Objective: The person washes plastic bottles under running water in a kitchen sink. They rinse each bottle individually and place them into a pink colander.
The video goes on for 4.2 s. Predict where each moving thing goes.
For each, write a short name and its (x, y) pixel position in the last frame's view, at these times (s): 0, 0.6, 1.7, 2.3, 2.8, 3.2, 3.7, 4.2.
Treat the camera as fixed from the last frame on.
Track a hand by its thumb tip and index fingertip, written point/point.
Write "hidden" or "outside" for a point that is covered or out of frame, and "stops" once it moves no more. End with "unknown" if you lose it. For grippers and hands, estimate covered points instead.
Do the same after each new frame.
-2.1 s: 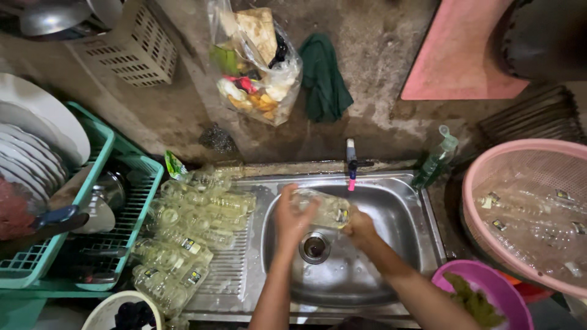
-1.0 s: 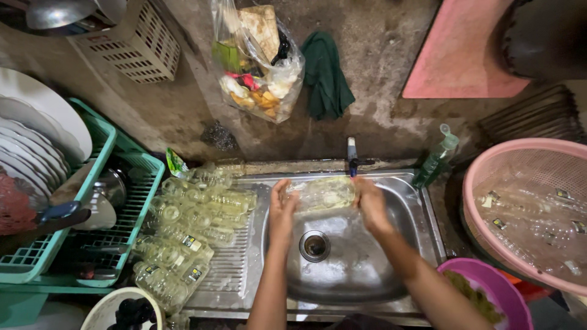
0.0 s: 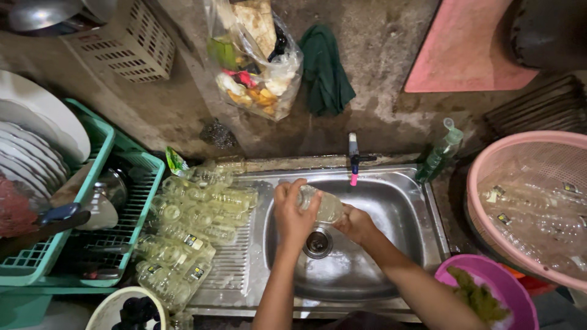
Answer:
clear plastic bottle: (322, 206) (324, 205) (337, 219) (346, 200) (354, 205) (362, 205) (326, 209) (377, 201)
left hand: (318, 195)/(304, 182) (327, 195)/(313, 180) (327, 217)/(339, 227) (340, 196)/(353, 200) (336, 194)/(350, 200) (336, 188)/(343, 193) (297, 209)/(312, 211) (356, 193)/(366, 195)
right hand: (342, 207)/(330, 202) (343, 206)/(333, 204) (371, 166)/(373, 160) (354, 198)/(372, 181) (363, 203)/(372, 191) (389, 206)/(388, 191) (341, 203)/(347, 191) (380, 203)/(398, 184)

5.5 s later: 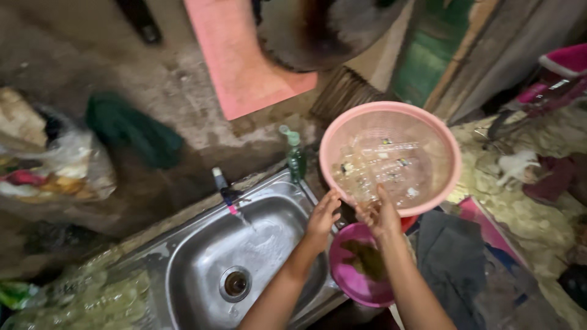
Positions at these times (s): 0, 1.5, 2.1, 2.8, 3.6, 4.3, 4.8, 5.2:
clear plastic bottle: (363, 180) (397, 176) hidden hidden hidden hidden hidden hidden
clear plastic bottle: hidden hidden hidden hidden (117, 318) (236, 227) (248, 224) (269, 241)
left hand: (333, 197)/(335, 189) (395, 175)/(397, 173) (279, 232)/(279, 228) outside (120, 328)/outside (231, 249)/(232, 248) (242, 230)/(247, 229) (239, 224)/(251, 224)
right hand: (382, 187)/(372, 195) (407, 181)/(410, 175) (286, 226)/(281, 222) (162, 311)/(159, 314) (134, 319)/(138, 302) (255, 222)/(255, 216) (267, 231)/(267, 217) (286, 245)/(282, 241)

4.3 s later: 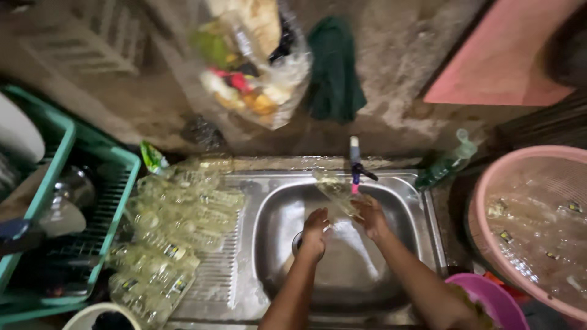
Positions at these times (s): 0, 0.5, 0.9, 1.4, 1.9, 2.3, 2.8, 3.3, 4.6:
clear plastic bottle: (338, 193) (351, 198) (367, 229) (352, 220) (346, 214) (345, 222) (347, 221) (347, 212) (355, 227)
black faucet handle: (368, 174) (368, 174) (368, 174) (368, 174) (368, 174) (368, 178) (381, 174) stops
left hand: (325, 212)/(322, 209) (342, 200)/(346, 201) (347, 194)/(356, 200) (359, 217)/(346, 208) (350, 232)/(336, 211) (355, 230)/(341, 206) (355, 229)/(341, 205) (348, 217)/(331, 209) (356, 214)/(346, 206)
right hand: (361, 201)/(361, 194) (371, 218)/(375, 204) (385, 244)/(378, 236) (365, 217)/(359, 214) (341, 212)/(342, 202) (359, 200)/(370, 182) (374, 183)/(373, 176) (352, 222)/(358, 211) (354, 249)/(368, 229)

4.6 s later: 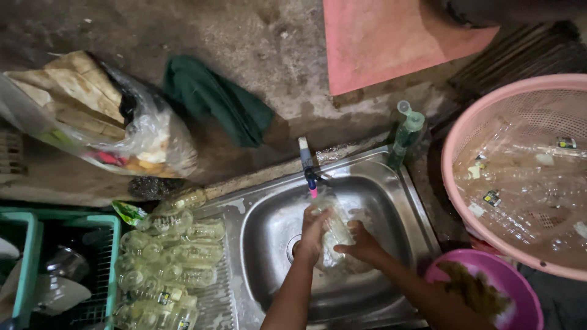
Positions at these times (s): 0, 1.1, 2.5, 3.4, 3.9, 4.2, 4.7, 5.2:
clear plastic bottle: (332, 225) (326, 223) (326, 237) (301, 238) (290, 249) (301, 249) (285, 263) (289, 240)
left hand: (329, 213)/(320, 206) (335, 230)/(324, 216) (332, 250)/(321, 227) (269, 241)/(263, 227) (257, 246)/(271, 240) (285, 267)/(268, 243) (274, 245)/(297, 238) (265, 258)/(251, 241)
right hand: (334, 249)/(347, 223) (335, 223)/(334, 192) (326, 185)/(332, 180) (319, 226)/(323, 218) (306, 214)/(308, 215) (322, 225)/(314, 225) (266, 261)/(270, 245) (323, 218)/(313, 216)

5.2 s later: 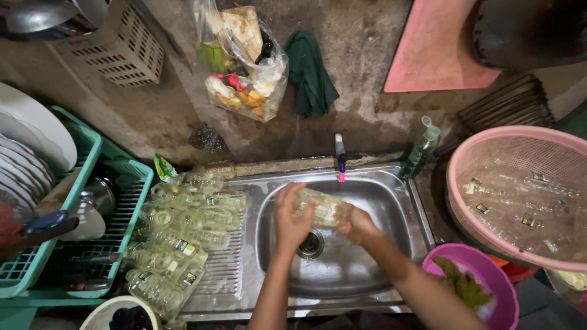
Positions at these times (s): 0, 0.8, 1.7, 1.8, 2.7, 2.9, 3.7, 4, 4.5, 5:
clear plastic bottle: (320, 208) (323, 201) (322, 199) (322, 200) (334, 211) (342, 202) (344, 195) (345, 201) (354, 208) (397, 219)
black faucet handle: (352, 157) (352, 157) (352, 157) (352, 157) (356, 160) (355, 164) (354, 177) (355, 168) (352, 153) (352, 153)
left hand: (310, 203)/(302, 187) (295, 202)/(303, 201) (332, 195)/(308, 172) (334, 196)/(309, 172) (347, 220)/(330, 194) (351, 215)/(335, 192) (352, 213)/(341, 187) (350, 222)/(344, 194) (353, 226)/(338, 195) (391, 238)/(375, 197)
right hand: (345, 205)/(335, 202) (350, 173)/(347, 168) (341, 209)/(330, 209) (339, 209)/(330, 210) (360, 172)/(361, 160) (351, 176)/(353, 168) (357, 182)/(352, 174) (363, 169)/(356, 162) (348, 218)/(348, 204) (396, 222)/(403, 207)

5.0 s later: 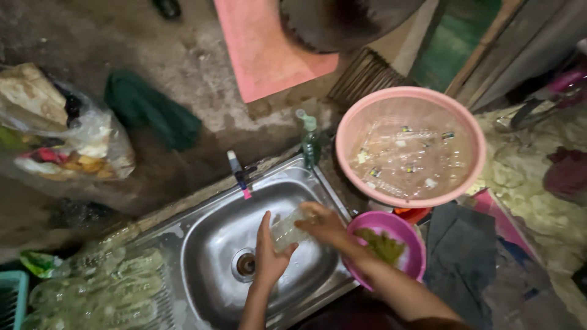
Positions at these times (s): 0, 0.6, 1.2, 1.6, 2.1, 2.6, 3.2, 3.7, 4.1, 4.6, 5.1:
clear plastic bottle: (291, 228) (413, 181) hidden hidden hidden hidden hidden hidden hidden hidden hidden
clear plastic bottle: outside outside outside outside outside outside (231, 265) (260, 221) (252, 214) (251, 221) (252, 224)
black faucet handle: (249, 171) (249, 171) (249, 171) (249, 171) (249, 171) (249, 171) (249, 171) (256, 177) (256, 192) stops
left hand: (296, 245)/(267, 213) (400, 213)/(383, 175) (344, 220)/(328, 191) (243, 282)/(215, 269) outside outside (240, 259)/(226, 251) (271, 232)/(251, 220) (261, 215)/(245, 221) (259, 230)/(241, 221) (246, 222)/(251, 226)
right hand: (298, 225)/(301, 206) (422, 177)/(436, 168) (338, 208)/(335, 190) (242, 273)/(230, 256) outside outside (243, 241)/(241, 228) (253, 186)/(253, 171) (260, 206)/(259, 191) (249, 218)/(254, 208) (255, 220)/(258, 203)

